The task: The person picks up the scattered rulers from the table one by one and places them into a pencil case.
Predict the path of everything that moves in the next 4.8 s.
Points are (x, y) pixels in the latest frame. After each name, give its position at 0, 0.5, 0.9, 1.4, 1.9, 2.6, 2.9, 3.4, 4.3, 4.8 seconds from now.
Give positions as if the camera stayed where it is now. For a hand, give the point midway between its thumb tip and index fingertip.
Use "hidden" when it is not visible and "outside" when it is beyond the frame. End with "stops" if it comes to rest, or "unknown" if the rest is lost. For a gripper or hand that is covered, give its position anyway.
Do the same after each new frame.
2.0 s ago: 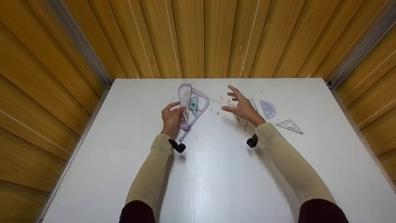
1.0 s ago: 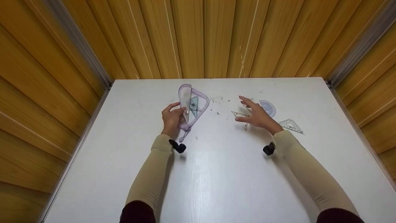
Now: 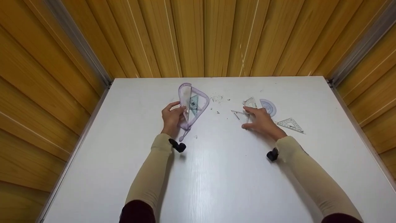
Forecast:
clear isosceles triangle ruler: (243, 116) (243, 116) (243, 116) (244, 116) (244, 116) (244, 114) (244, 111) (241, 106) (238, 103) (231, 100)
right hand: (246, 119) (247, 119) (246, 119) (247, 117) (251, 114) (252, 113) (251, 110) (249, 106) (245, 102) (239, 97)

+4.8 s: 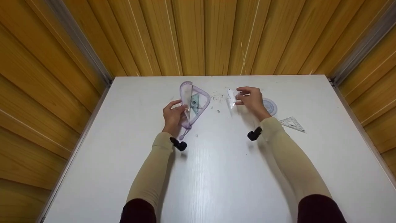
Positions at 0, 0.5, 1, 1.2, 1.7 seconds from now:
clear isosceles triangle ruler: (231, 98) (223, 96) (217, 95) (213, 95) (205, 97)
right hand: (240, 96) (230, 93) (224, 93) (221, 93) (213, 95)

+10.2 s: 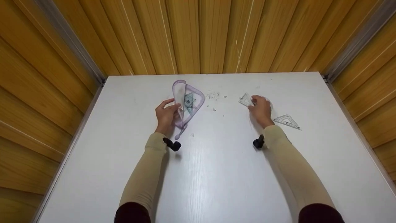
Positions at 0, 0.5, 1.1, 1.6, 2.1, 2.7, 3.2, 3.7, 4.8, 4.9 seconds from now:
clear long triangle ruler: (247, 102) (246, 101) (247, 101) (249, 101) (249, 101) (249, 98) (249, 95) (248, 94) (234, 89) (232, 89)
right hand: (254, 103) (254, 103) (255, 103) (255, 102) (256, 101) (256, 98) (255, 95) (254, 94) (239, 90) (237, 90)

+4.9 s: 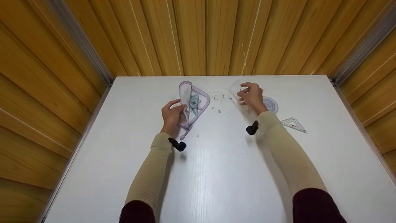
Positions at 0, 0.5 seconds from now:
clear long triangle ruler: (238, 91) (229, 91)

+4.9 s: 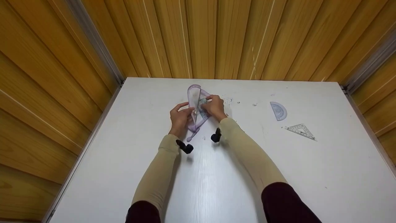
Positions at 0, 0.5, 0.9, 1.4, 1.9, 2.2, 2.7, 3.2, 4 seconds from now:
right hand: (207, 105) (208, 103) (209, 103) (211, 101) (218, 96) (224, 95) (237, 94) (249, 93) (264, 96)

